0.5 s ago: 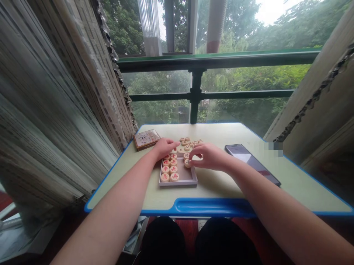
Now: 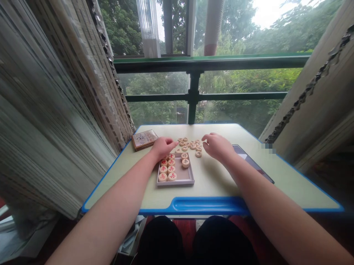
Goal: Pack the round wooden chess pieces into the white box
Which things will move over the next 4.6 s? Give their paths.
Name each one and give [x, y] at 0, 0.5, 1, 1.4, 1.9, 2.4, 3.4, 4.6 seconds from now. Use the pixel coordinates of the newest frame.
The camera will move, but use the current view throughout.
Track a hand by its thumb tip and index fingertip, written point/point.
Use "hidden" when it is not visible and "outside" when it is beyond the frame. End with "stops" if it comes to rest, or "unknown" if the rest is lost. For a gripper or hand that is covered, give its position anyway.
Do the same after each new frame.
round wooden chess piece: hidden hidden hidden hidden [202, 147] [191, 147] [185, 170] [185, 170]
right hand: [205, 141]/[202, 141] [200, 144]/[196, 144] [204, 149]/[200, 149] [209, 149]/[201, 145] [204, 147]/[200, 146] [191, 151]/[189, 147] [185, 173]/[181, 173] [188, 171]/[185, 172]

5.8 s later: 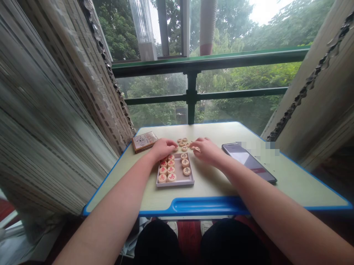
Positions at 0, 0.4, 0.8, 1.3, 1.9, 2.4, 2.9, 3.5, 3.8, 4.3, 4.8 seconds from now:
round wooden chess piece: hidden hidden [187, 148] [188, 144] [186, 143] [187, 155] [186, 163] [193, 154] stops
left hand: [177, 148]/[178, 147] [176, 150]/[180, 149] [174, 151]/[180, 150] [183, 143]/[182, 144] [185, 142]/[185, 146] [184, 143]/[184, 148] [181, 143]/[182, 147] [177, 147]/[181, 149] [180, 142]/[182, 145] [180, 139]/[182, 146] [177, 140]/[179, 145]
right hand: [195, 150]/[189, 148] [192, 151]/[186, 150] [189, 152]/[185, 149] [186, 147]/[189, 144] [185, 148]/[186, 143] [187, 160]/[186, 155] [187, 166]/[186, 161] [192, 157]/[191, 152] [198, 149]/[194, 144] [202, 148]/[199, 149] [204, 152]/[197, 148]

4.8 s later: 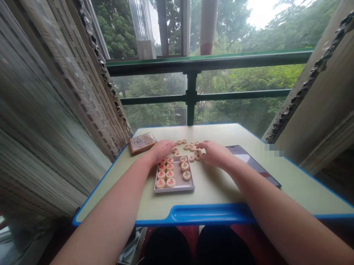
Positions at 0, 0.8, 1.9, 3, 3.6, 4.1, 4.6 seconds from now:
round wooden chess piece: hidden hidden [173, 148] [188, 149] [195, 151] [196, 152] [187, 171]
right hand: [204, 155]/[196, 151] [202, 149]/[195, 145] [198, 147]/[193, 143] [188, 154]/[185, 149] [194, 152]/[194, 151] [196, 153]/[195, 153] [189, 177]/[186, 173]

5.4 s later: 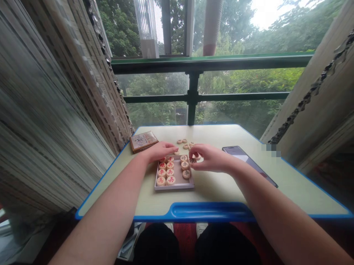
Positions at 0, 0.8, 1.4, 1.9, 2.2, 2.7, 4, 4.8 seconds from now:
round wooden chess piece: [192, 160] [193, 156] [186, 170] [195, 154] [195, 152] [194, 152] [184, 162] hidden
left hand: [182, 149]/[179, 151] [182, 149]/[179, 151] [182, 149]/[179, 151] [185, 154]/[183, 149] [188, 166]/[188, 153] [185, 178]/[191, 161] [180, 161]/[180, 163] [172, 140]/[171, 141]
right hand: [193, 166]/[190, 161] [190, 160]/[191, 156] [187, 176]/[186, 172] [193, 158]/[192, 155] [194, 155]/[194, 151] [191, 155]/[194, 152] [184, 167]/[183, 162] [187, 177]/[184, 176]

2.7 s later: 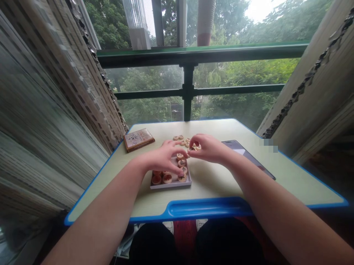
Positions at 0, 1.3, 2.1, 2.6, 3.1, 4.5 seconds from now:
round wooden chess piece: [183, 177] [180, 176] [180, 176] [181, 167] hidden hidden
round wooden chess piece: [191, 149] [180, 160] hidden hidden hidden hidden
left hand: [182, 175]/[187, 158] [176, 159]/[175, 160] [167, 137]/[167, 138] [169, 142]/[167, 143] stops
right hand: [187, 152]/[191, 149] [181, 164]/[180, 159] [183, 175]/[181, 174] [183, 167]/[184, 166] [187, 145]/[189, 145] [190, 145]/[189, 143]

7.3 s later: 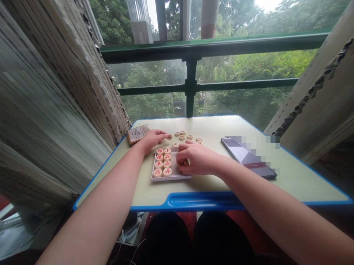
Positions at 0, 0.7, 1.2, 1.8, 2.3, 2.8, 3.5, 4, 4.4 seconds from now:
round wooden chess piece: [169, 137] [169, 138] [177, 137] [183, 136] [183, 141] [184, 164] stops
left hand: [171, 135]/[168, 136] [171, 136]/[169, 137] [178, 135]/[177, 135] [180, 136]/[180, 138] [182, 142]/[182, 145] [173, 128]/[169, 138] [168, 126]/[165, 135] [164, 121]/[165, 133] [161, 121]/[163, 132]
right hand: [182, 168]/[182, 168] [180, 165]/[182, 165] [184, 140]/[184, 130] [182, 142]/[184, 136] [182, 146]/[183, 140] [184, 171]/[188, 162] [184, 169]/[183, 161] [185, 168]/[184, 163] [185, 167]/[182, 166]

